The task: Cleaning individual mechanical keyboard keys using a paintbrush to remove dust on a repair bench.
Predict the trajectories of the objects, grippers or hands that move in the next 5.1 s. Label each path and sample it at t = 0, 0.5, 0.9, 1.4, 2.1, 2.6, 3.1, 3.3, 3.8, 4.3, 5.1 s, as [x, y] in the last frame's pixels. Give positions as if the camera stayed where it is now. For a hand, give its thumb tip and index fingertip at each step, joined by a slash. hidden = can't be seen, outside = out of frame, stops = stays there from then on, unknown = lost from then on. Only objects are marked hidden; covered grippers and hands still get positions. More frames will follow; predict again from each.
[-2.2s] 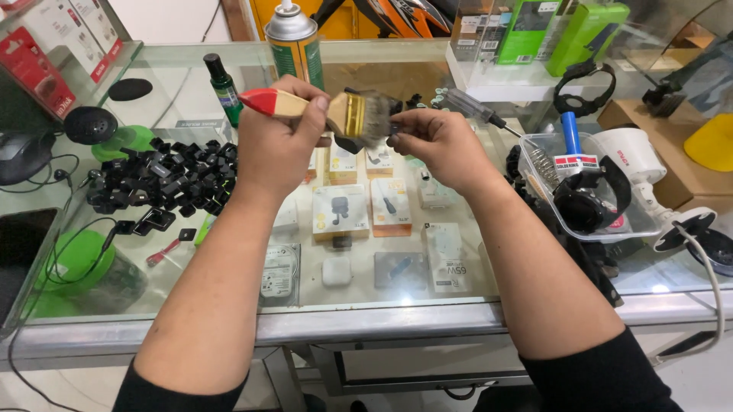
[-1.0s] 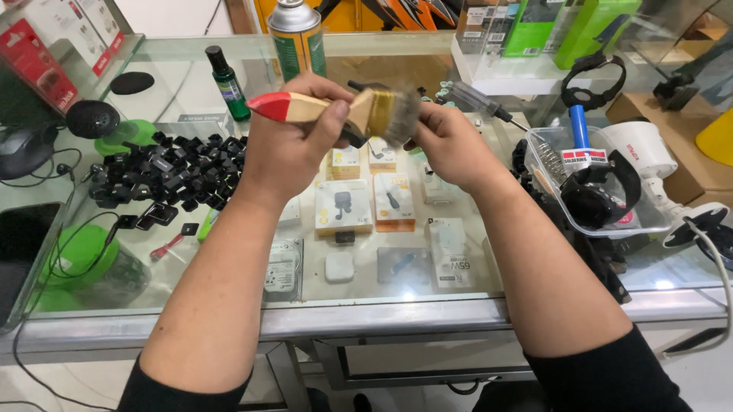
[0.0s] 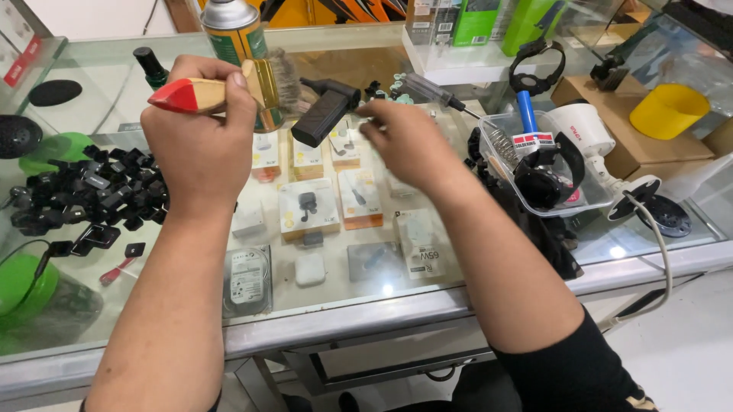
wooden paintbrush with red tip: [229, 92] [241, 92] [272, 108] [287, 112] [304, 115] [276, 96] [265, 95] [264, 97] [264, 94] [267, 94] [276, 102]
black keycap: hidden hidden [429, 125] [373, 126] hidden hidden [369, 121] [363, 116] [367, 108] [369, 119] [372, 110]
left hand: [233, 77]/[234, 81] [244, 81]/[246, 86] [277, 94]/[283, 98] [292, 100]/[299, 94] [298, 99]/[302, 97] [267, 81]/[282, 85] [265, 83]/[275, 84] [265, 82]/[275, 84] [263, 80]/[276, 81] [269, 83]/[281, 85] [275, 92]/[283, 87]
right hand: [365, 129]/[359, 116] [445, 173]/[445, 156] [429, 118]/[425, 117] [379, 128]/[371, 107] [367, 128]/[358, 117] [371, 115]/[367, 116] [366, 113]/[355, 96] [364, 117]/[360, 94] [369, 117]/[369, 96] [369, 120]/[367, 89] [370, 112]/[367, 97]

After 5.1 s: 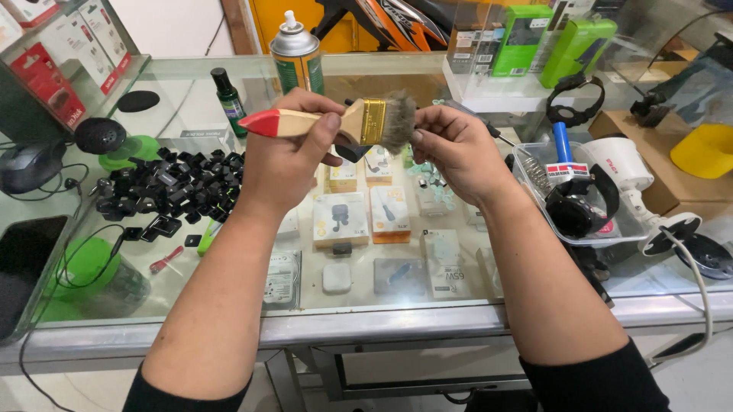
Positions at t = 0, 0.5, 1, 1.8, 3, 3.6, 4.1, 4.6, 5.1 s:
wooden paintbrush with red tip: [332, 124] [332, 127] [296, 110] [317, 123] [344, 138] [341, 138] [383, 160] [383, 158] [356, 149]
black keycap: hidden hidden hidden hidden [402, 144] [417, 130] [424, 128] [422, 129] [416, 129]
left hand: [333, 115]/[339, 111] [336, 120]/[338, 121] [303, 103]/[306, 101] [324, 115]/[328, 113] [353, 129]/[354, 127] [345, 126]/[346, 127] [384, 162]/[390, 150] [384, 159]/[395, 150] [365, 137]/[367, 138]
right hand: [411, 137]/[408, 122] [412, 139]/[413, 135] [300, 181]/[302, 181] [490, 176]/[479, 178] [405, 143]/[409, 140] [421, 125]/[419, 125] [430, 122]/[429, 125] [428, 123]/[430, 125] [419, 129]/[421, 123]

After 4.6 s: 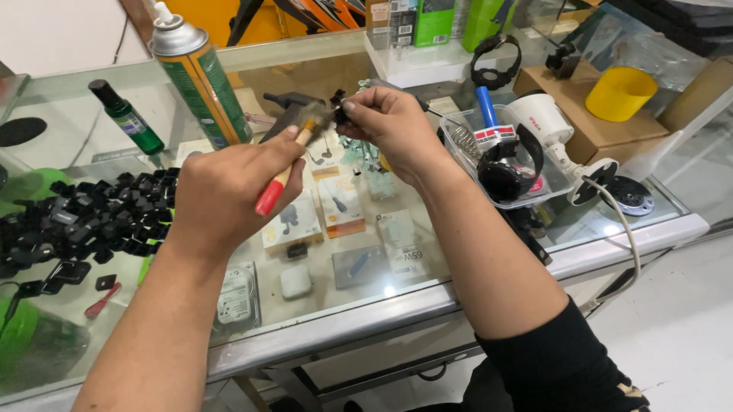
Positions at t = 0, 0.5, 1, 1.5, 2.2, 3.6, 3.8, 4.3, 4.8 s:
wooden paintbrush with red tip: [294, 154] [261, 150] [249, 143] [245, 138] [253, 130] [214, 130] [197, 124] [244, 136] [234, 125]
black keycap: [340, 114] [333, 116] [331, 122] [334, 120] [330, 127] hidden hidden hidden hidden
black keycap: hidden hidden hidden hidden hidden hidden [350, 142] [328, 137] [318, 132]
left hand: [296, 155]/[303, 144] [267, 136]/[272, 135] [252, 129]/[261, 129] [251, 128]/[262, 127] [265, 128]/[265, 121] [216, 120]/[217, 117] [204, 113]/[209, 109] [243, 123]/[251, 124] [239, 123]/[247, 117]
right hand: [345, 107]/[347, 109] [335, 115]/[337, 108] [330, 127]/[334, 104] [332, 122]/[333, 99] [333, 124]/[331, 109] [403, 154]/[402, 147] [361, 147]/[358, 137] [321, 137]/[309, 121] [322, 145]/[318, 132]

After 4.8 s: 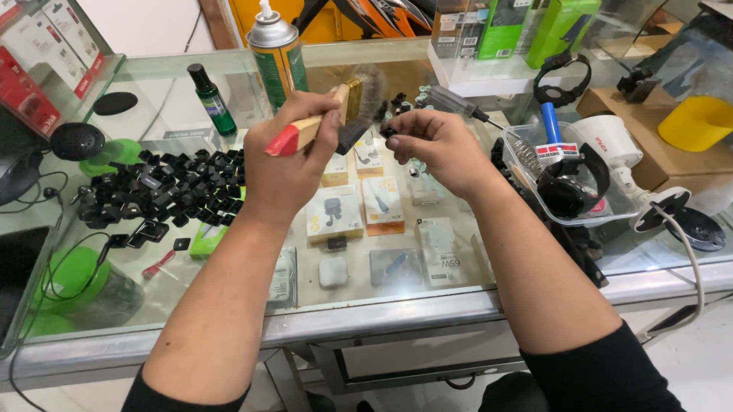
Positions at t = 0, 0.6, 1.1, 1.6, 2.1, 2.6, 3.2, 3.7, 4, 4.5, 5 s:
wooden paintbrush with red tip: [326, 117] [341, 125] [350, 128] [331, 132] [319, 124] [318, 123] [331, 129] [330, 128] [314, 120] [296, 113] [300, 122]
black keycap: [388, 133] [391, 140] [390, 136] [395, 136] [393, 125] [389, 131] [399, 139] [403, 136] [394, 126] [386, 136] hidden
left hand: [333, 115]/[337, 111] [354, 128]/[356, 121] [360, 130]/[366, 121] [336, 126]/[344, 123] [328, 121]/[338, 118] [325, 118]/[334, 112] [328, 117]/[337, 114] [324, 114]/[332, 114] [320, 112]/[329, 109] [306, 109]/[317, 112] [305, 113]/[312, 110]
right hand: [390, 146]/[388, 133] [386, 147]/[397, 132] [384, 139]/[390, 130] [399, 136]/[394, 124] [400, 132]/[395, 124] [395, 137]/[391, 124] [390, 141]/[386, 130] [396, 141]/[394, 126] [399, 129]/[395, 130] [392, 132]/[393, 148] [295, 184]/[297, 184]

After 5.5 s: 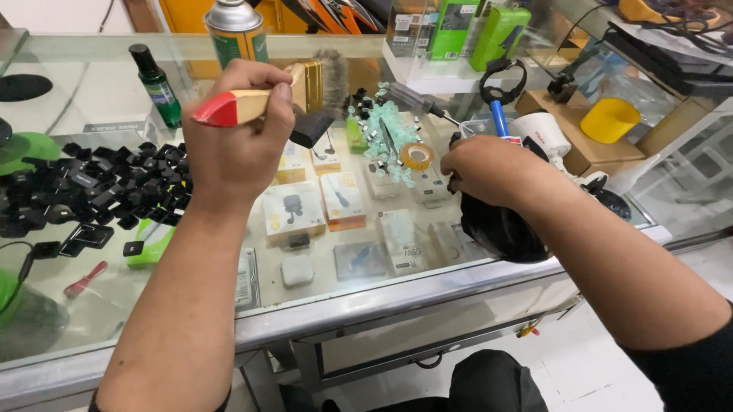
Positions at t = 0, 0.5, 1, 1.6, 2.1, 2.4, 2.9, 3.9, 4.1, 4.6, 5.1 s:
wooden paintbrush with red tip: [273, 96] [285, 114] [298, 107] [286, 102] [298, 108] [304, 117] [299, 113] [303, 126] [301, 119] [285, 107] [324, 130]
black keycap: hidden [375, 142] [369, 142] [363, 142] hidden hidden hidden hidden hidden [366, 118] [376, 123]
left hand: [280, 86]/[284, 81] [284, 97]/[295, 103] [301, 95]/[305, 102] [298, 93]/[303, 98] [309, 102]/[311, 107] [304, 96]/[304, 99] [302, 100]/[303, 106] [305, 112]/[310, 119] [307, 110]/[312, 113] [293, 89]/[296, 94] [332, 120]/[330, 130]
right hand: [456, 177]/[446, 176] [375, 151]/[383, 147] [361, 119]/[344, 113] [361, 129]/[345, 125] [362, 139]/[343, 133] [361, 137]/[356, 139] [360, 146]/[351, 141] [357, 146]/[357, 130] [361, 141]/[363, 128] [370, 121]/[363, 104] [373, 122]/[384, 99]

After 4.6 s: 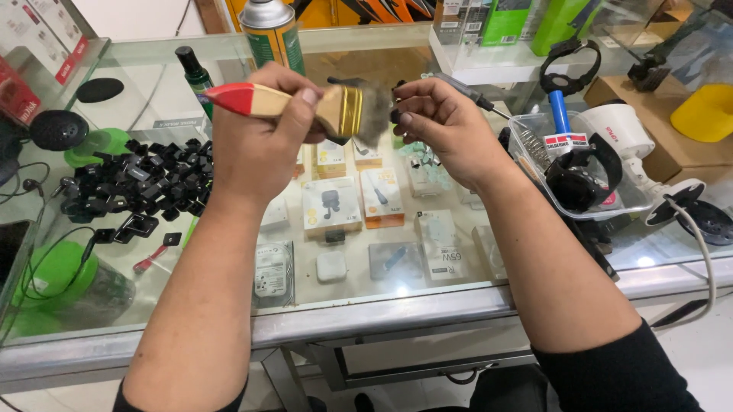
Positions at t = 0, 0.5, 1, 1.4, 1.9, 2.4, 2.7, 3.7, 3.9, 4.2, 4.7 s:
wooden paintbrush with red tip: [304, 106] [345, 130] [319, 108] [289, 93] [321, 115] [254, 82] [274, 90] [302, 92] [340, 118] [344, 123] [349, 127]
black keycap: [395, 116] [408, 121] [402, 121] [398, 121] [407, 122] [259, 199] [260, 201] hidden hidden hidden hidden
left hand: [310, 87]/[317, 92] [353, 119]/[351, 131] [318, 87]/[320, 102] [300, 80]/[300, 90] [324, 97]/[326, 105] [262, 67]/[268, 71] [279, 75]/[284, 79] [308, 85]/[314, 64] [339, 105]/[346, 95] [349, 112]/[349, 102] [354, 116]/[355, 107]
right hand: [402, 118]/[396, 100] [407, 119]/[420, 93] [399, 129]/[406, 88] [402, 124]/[402, 113] [403, 123]/[389, 106] [353, 172]/[350, 172] [315, 146]/[291, 143] [424, 125]/[411, 116] [404, 125]/[394, 116] stops

